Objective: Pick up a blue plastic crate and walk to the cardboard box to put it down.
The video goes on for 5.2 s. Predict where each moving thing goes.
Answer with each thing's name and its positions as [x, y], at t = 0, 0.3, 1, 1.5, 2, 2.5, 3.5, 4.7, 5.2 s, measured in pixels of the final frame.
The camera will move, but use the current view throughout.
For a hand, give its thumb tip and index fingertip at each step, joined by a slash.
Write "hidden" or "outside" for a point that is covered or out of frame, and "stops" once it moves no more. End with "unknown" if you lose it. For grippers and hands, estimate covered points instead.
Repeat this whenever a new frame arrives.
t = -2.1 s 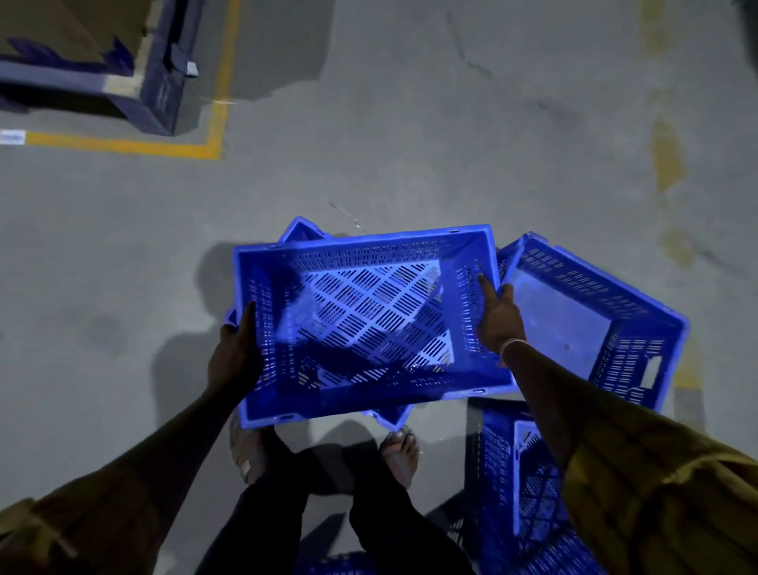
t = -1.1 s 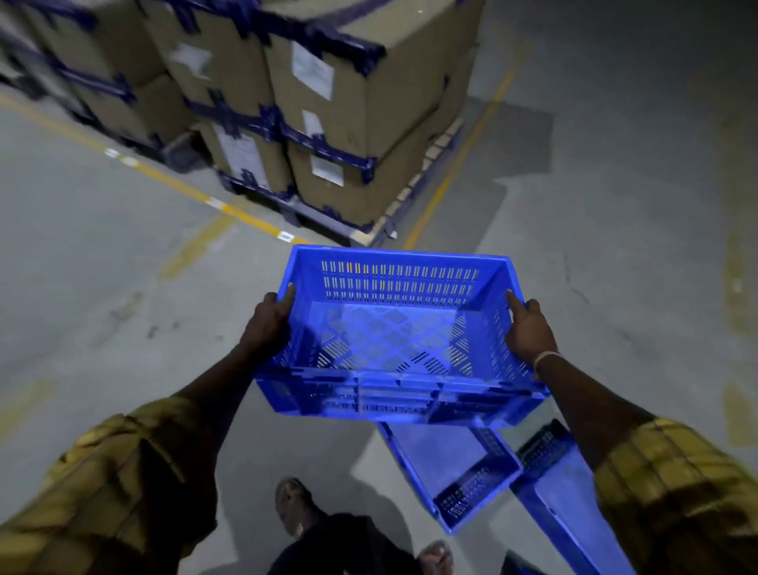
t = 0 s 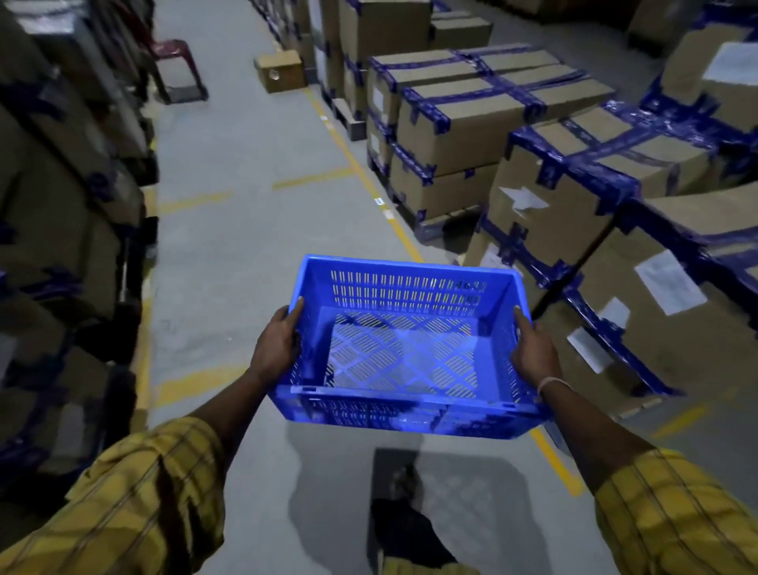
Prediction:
blue plastic crate: [409, 347] [378, 276] [295, 172] [280, 119] [259, 82] [240, 53] [244, 19] [260, 2] [273, 23]
left hand: [296, 338]/[299, 300] [279, 284]/[278, 244] [221, 172]/[219, 150] [219, 117]/[218, 100] [204, 80]/[203, 67] [194, 47]/[194, 35] [210, 15]/[212, 7] outside [269, 19]/[274, 12]
right hand: [522, 348]/[517, 309] [476, 265]/[468, 236] [365, 158]/[362, 141] [337, 106]/[334, 92] [307, 70]/[304, 60] [283, 47]/[283, 38] [277, 15]/[278, 9] [277, 15]/[285, 11] [280, 42]/[289, 37]

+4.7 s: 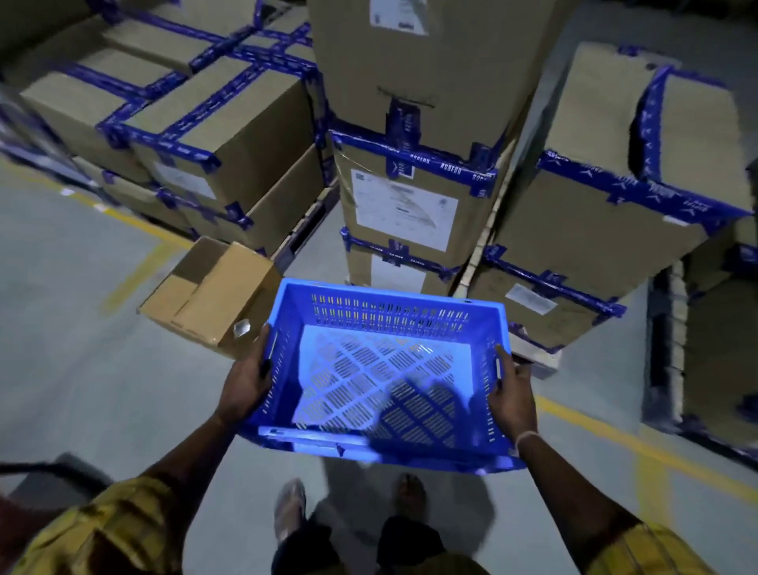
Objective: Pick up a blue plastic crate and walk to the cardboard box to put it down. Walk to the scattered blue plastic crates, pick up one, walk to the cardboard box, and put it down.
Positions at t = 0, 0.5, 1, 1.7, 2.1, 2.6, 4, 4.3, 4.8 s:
blue plastic crate: [381, 376] [362, 345] [380, 352] [383, 352] [380, 348] [379, 343] hidden hidden hidden
left hand: [274, 369]/[268, 326] [292, 315]/[301, 290] [325, 333]/[326, 316] [331, 339]/[335, 321] [345, 340]/[345, 320] [385, 333]/[397, 307] outside outside unknown
right hand: [498, 390]/[498, 349] [446, 396]/[459, 362] [439, 385]/[446, 361] [431, 383]/[444, 361] [424, 376]/[442, 360] [479, 396]/[519, 391] outside unknown

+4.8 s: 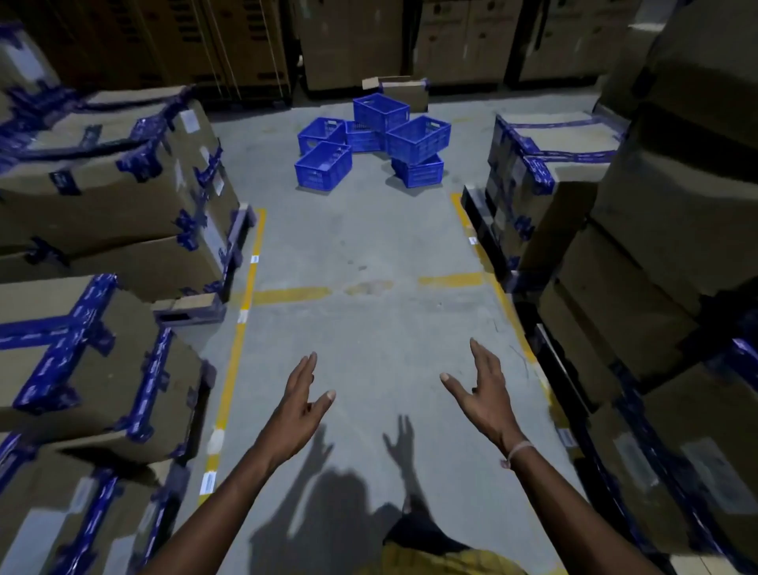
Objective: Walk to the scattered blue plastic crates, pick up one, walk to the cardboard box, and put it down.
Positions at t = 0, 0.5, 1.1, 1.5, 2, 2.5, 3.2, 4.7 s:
blue plastic crate: [417, 139] [417, 139] [417, 139] [417, 139] [417, 139] [417, 139] [417, 138] [418, 184]
left hand: [330, 393]/[314, 353] [329, 261]/[314, 241] [335, 153]/[330, 139] [358, 123]/[353, 112] [378, 99]/[374, 90] [393, 77]/[389, 72] [412, 86]/[405, 83] [406, 128]/[397, 137]
right hand: [446, 376]/[472, 340] [412, 230]/[428, 212] [394, 149]/[410, 143] [405, 117]/[419, 115] [416, 88]/[428, 86] [423, 70]/[434, 68] [436, 70]/[441, 69] [432, 122]/[429, 121]

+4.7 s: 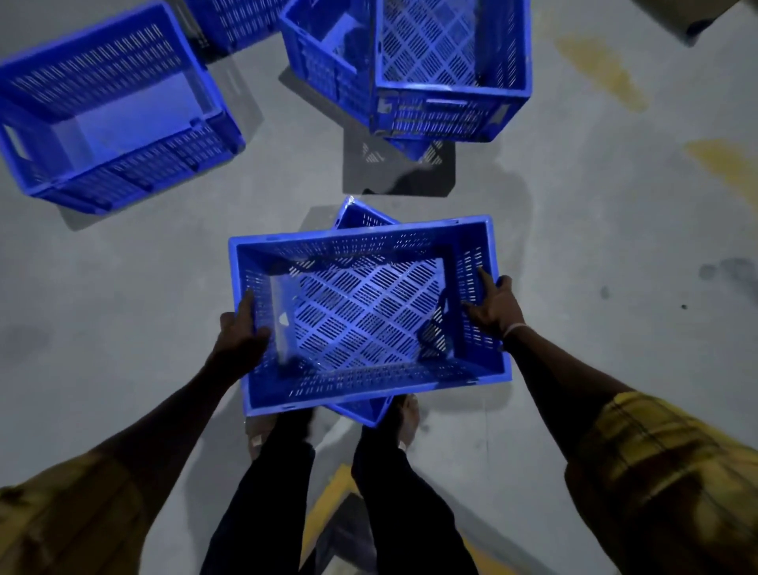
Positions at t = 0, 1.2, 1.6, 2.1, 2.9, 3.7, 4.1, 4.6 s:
blue plastic crate: [370, 314] [203, 219] outside outside outside outside outside outside
right hand: [463, 306]/[482, 271] [290, 96]/outside unknown

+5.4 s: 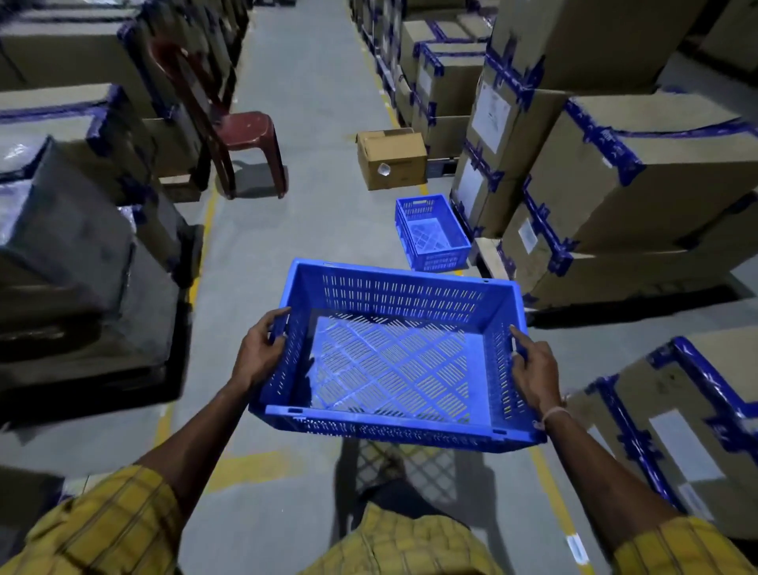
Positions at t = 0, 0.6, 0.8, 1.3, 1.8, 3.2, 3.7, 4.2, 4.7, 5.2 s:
blue plastic crate: [399, 357] [391, 232] [387, 204] [391, 159] [413, 144] [436, 208] [429, 206] stops
left hand: [280, 340]/[291, 313] [311, 198]/[317, 182] [318, 164]/[325, 152] [340, 112]/[349, 99] [384, 94]/[393, 89] [427, 169]/[435, 166] [421, 170]/[427, 166] [419, 169]/[426, 166] [418, 168]/[425, 164] [415, 174]/[421, 168]
right hand: [521, 358]/[517, 330] [477, 227]/[478, 212] [464, 206]/[466, 192] [452, 170]/[457, 159] [456, 153]/[465, 147] unknown

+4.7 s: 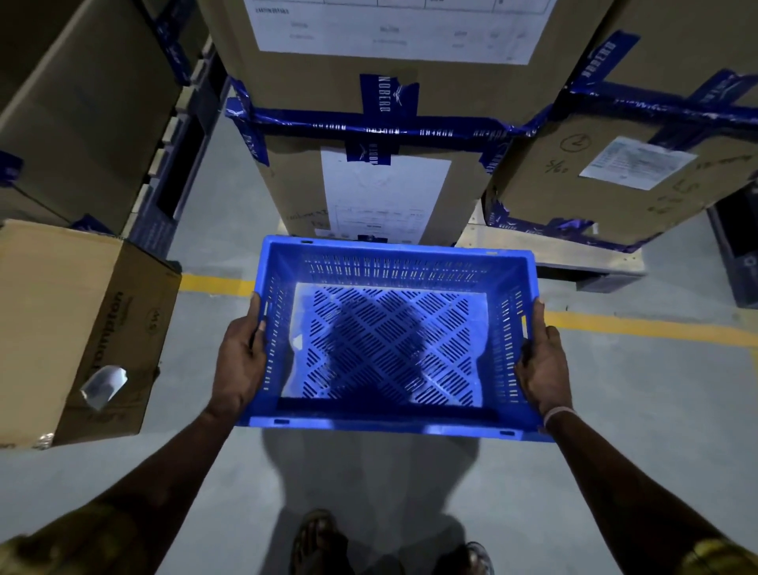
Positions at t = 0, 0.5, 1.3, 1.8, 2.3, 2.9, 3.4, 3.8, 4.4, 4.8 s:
blue plastic crate: [394, 339] [398, 338] [407, 330] [407, 330] [407, 330] hidden hidden hidden hidden hidden
left hand: [261, 323]/[253, 289] [276, 340]/[252, 304] [374, 380]/[333, 315] unknown
right hand: [507, 347]/[546, 298] [515, 366]/[544, 313] [677, 428]/[752, 358] unknown

